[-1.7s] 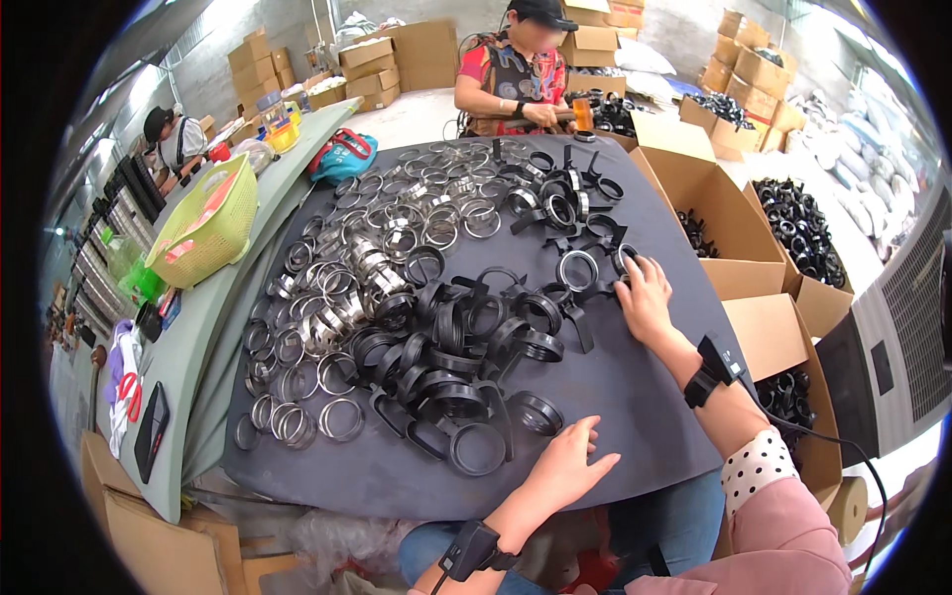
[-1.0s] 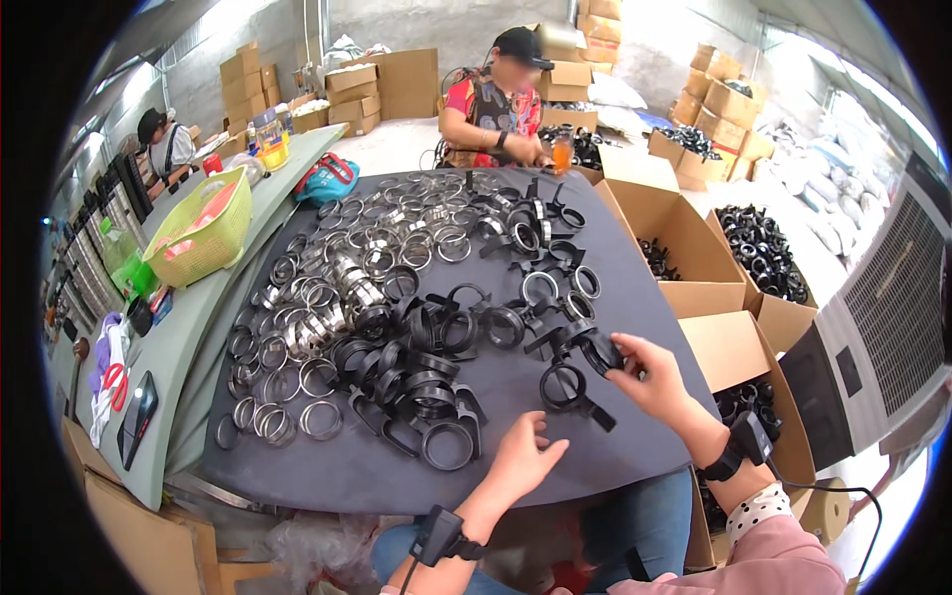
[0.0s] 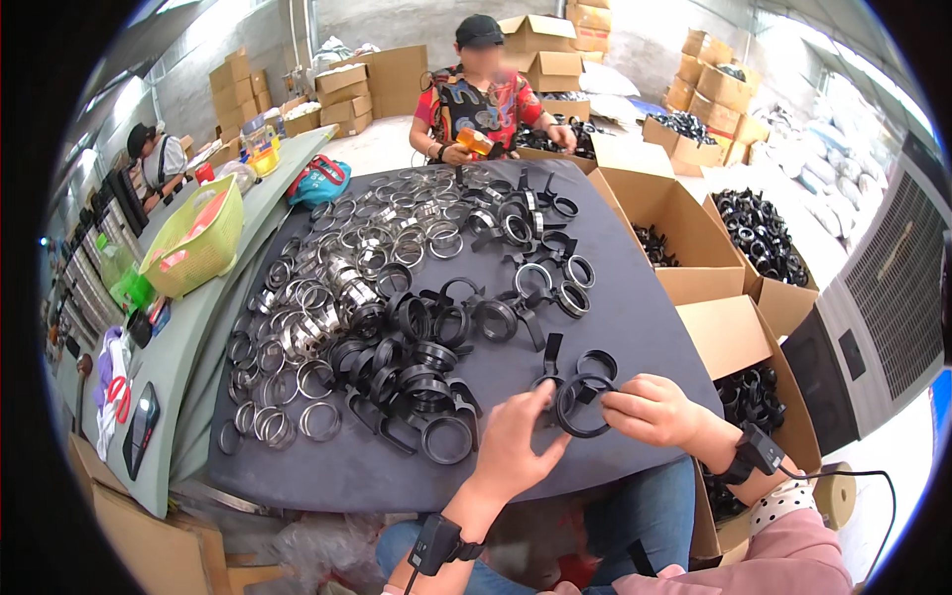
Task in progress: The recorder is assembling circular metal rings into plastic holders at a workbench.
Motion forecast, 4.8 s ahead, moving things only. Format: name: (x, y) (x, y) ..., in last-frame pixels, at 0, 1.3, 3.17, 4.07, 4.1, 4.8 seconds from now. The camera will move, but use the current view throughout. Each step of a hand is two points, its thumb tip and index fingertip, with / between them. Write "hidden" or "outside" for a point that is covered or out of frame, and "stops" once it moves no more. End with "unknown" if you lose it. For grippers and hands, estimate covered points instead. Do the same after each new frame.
black plastic ring holder with tab: (547, 393) (572, 411) (471, 394) (521, 414) (520, 415) (500, 396)
shiny metal ring: hidden hidden (529, 343) (532, 409) (532, 409) (539, 395)
left hand: (564, 437)/(558, 392) (524, 417)/(525, 378) (448, 376)/(468, 359) (509, 415)/(525, 369) (510, 417)/(526, 369) (438, 373)/(477, 366)
right hand: (621, 422)/(612, 414) (757, 505)/(761, 496) (551, 361)/(543, 380) (564, 433)/(557, 420) (563, 437)/(554, 422) (523, 414)/(529, 363)

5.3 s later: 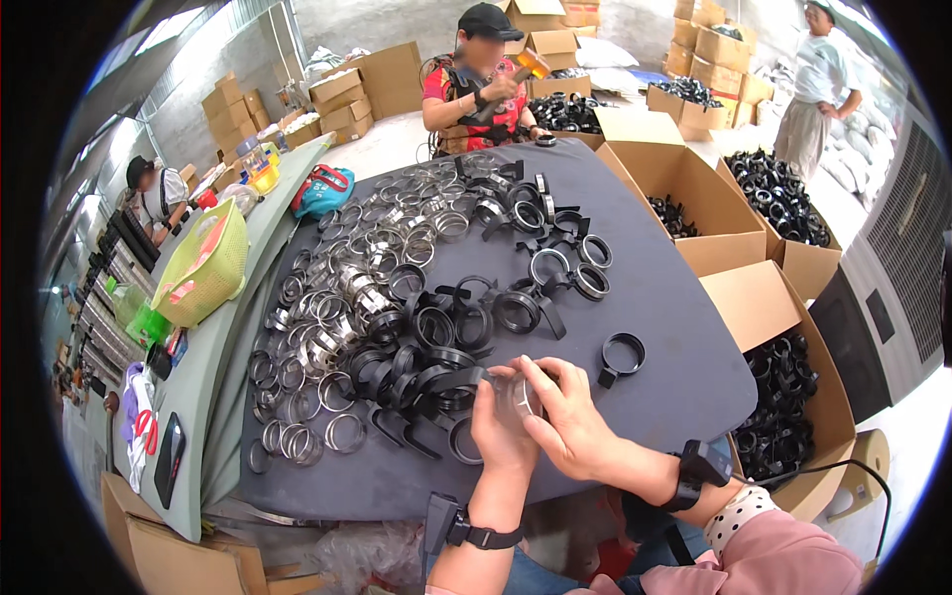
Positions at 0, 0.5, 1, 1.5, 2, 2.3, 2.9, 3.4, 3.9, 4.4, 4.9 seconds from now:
black plastic ring holder with tab: (507, 399) (508, 402) (514, 417) (526, 400) (513, 399) (510, 407) (527, 415) (634, 305) (562, 252) (570, 256) (570, 256)
shiny metal ring: (524, 397) (517, 403) (525, 419) (564, 360) (522, 401) (518, 410) (536, 417) (644, 305) (570, 252) stops
left hand: (473, 383)/(504, 370) (489, 392)/(508, 351) (501, 411)/(528, 360) (471, 382)/(504, 368) (490, 399)/(514, 355) (488, 407)/(511, 349) (514, 418)/(525, 355) (504, 382)/(519, 357) (500, 382)/(509, 363) (542, 381)/(530, 366) (529, 394)/(496, 364)
right hand: (525, 423)/(526, 361) (522, 427)/(527, 364) (527, 446)/(530, 377) (559, 385)/(562, 338) (528, 428)/(530, 363) (525, 437)/(527, 373) (535, 443)/(538, 379) (634, 315)/(633, 278) (567, 261)/(567, 237) (567, 304)/(568, 278) (536, 404)/(526, 400)

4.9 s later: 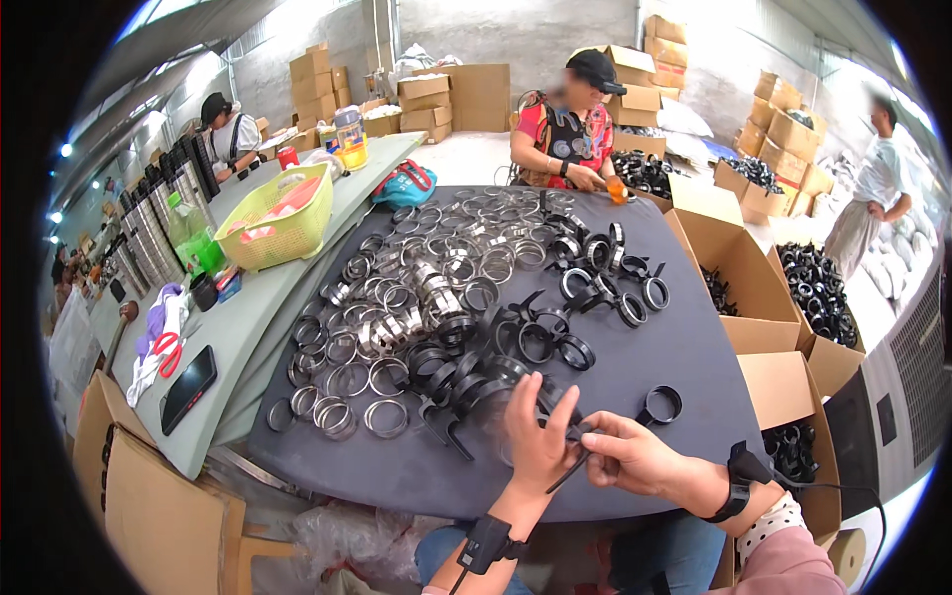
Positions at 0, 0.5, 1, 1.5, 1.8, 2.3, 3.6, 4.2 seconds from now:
black plastic ring holder with tab: (562, 436) (502, 415) (521, 410) (549, 417) (563, 431) (586, 451) (575, 437) (567, 433)
shiny metal ring: hidden (448, 301) (487, 303) (589, 376) (604, 414) (612, 437) (658, 371) (626, 425)
left hand: (579, 422)/(562, 389) (491, 403)/(487, 379) (502, 393)/(509, 373) (508, 392)/(545, 375) (540, 406)/(576, 384) (587, 430)/(595, 409) (554, 403)/(584, 403) (532, 404)/(574, 391)
right hand: (589, 430)/(577, 426) (451, 301)/(460, 284) (491, 300)/(499, 282) (621, 376)/(604, 365) (624, 449)/(623, 437) (633, 452)/(635, 440) (659, 389)/(681, 328) (636, 423)/(620, 391)

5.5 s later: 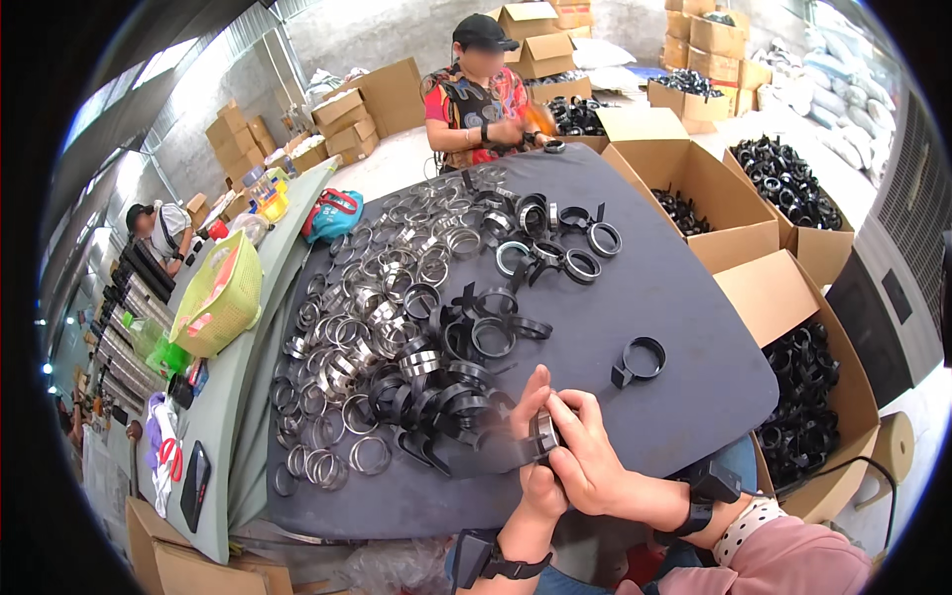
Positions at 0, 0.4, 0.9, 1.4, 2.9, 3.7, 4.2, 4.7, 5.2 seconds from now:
black plastic ring holder with tab: (643, 358) (640, 358) (638, 358) (607, 397) (486, 410) (517, 414) (518, 415) (521, 419) (544, 413)
black plastic ring holder with tab: (535, 437) (590, 350) (601, 296) stops
shiny metal ring: (544, 434) (596, 345) (602, 295) stops
shiny metal ring: hidden hidden hidden hidden (536, 359) (598, 405) (528, 418) (530, 419) (552, 411)
left hand: (537, 464)/(541, 385) (534, 418)/(522, 373) (586, 402)/(549, 377) (557, 399)/(560, 372) (463, 407)/(465, 387) (457, 406)/(493, 383) (488, 409)/(517, 376) (502, 418)/(523, 366) (518, 405)/(527, 370)
right hand: (546, 452)/(547, 393) (596, 356)/(599, 313) (626, 348)/(625, 311) (636, 363)/(626, 400) (572, 372)/(558, 352) (595, 428)/(601, 380) (541, 448)/(525, 386) (539, 447)/(528, 389) (565, 424)/(556, 377)

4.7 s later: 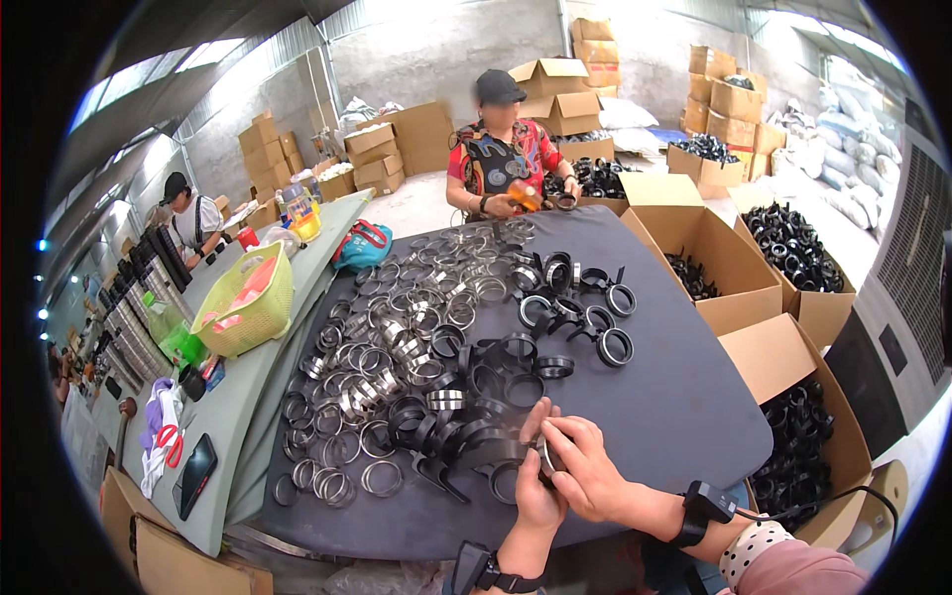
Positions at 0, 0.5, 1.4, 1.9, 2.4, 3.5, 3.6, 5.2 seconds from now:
shiny metal ring: hidden hidden (426, 358) (525, 376) (592, 428) (604, 420) (604, 420) hidden
black plastic ring holder with tab: hidden hidden hidden hidden hidden (569, 445) (568, 446) (546, 455)
left hand: (524, 450)/(544, 407) (536, 441)/(544, 412) (500, 434)/(502, 421) (498, 433)/(509, 419) (568, 446)/(550, 426) (538, 437)/(555, 405) (535, 438)/(553, 406) (512, 436)/(536, 422)
right hand: (554, 479)/(549, 427) (577, 462)/(572, 419) (426, 361)/(424, 354) (557, 367)/(535, 366) (606, 448)/(600, 435) (604, 432)/(586, 448) (604, 435)/(587, 447) unknown

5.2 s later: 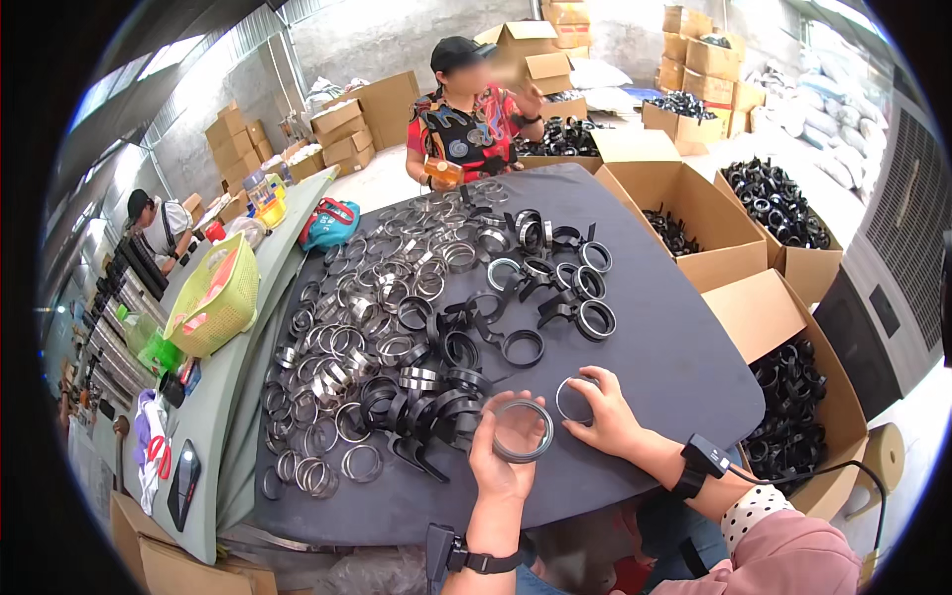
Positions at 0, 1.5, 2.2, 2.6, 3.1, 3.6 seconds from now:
black plastic ring holder with tab: (521, 430) (552, 435) stops
left hand: (482, 412)/(508, 394) (574, 436)/(553, 411) stops

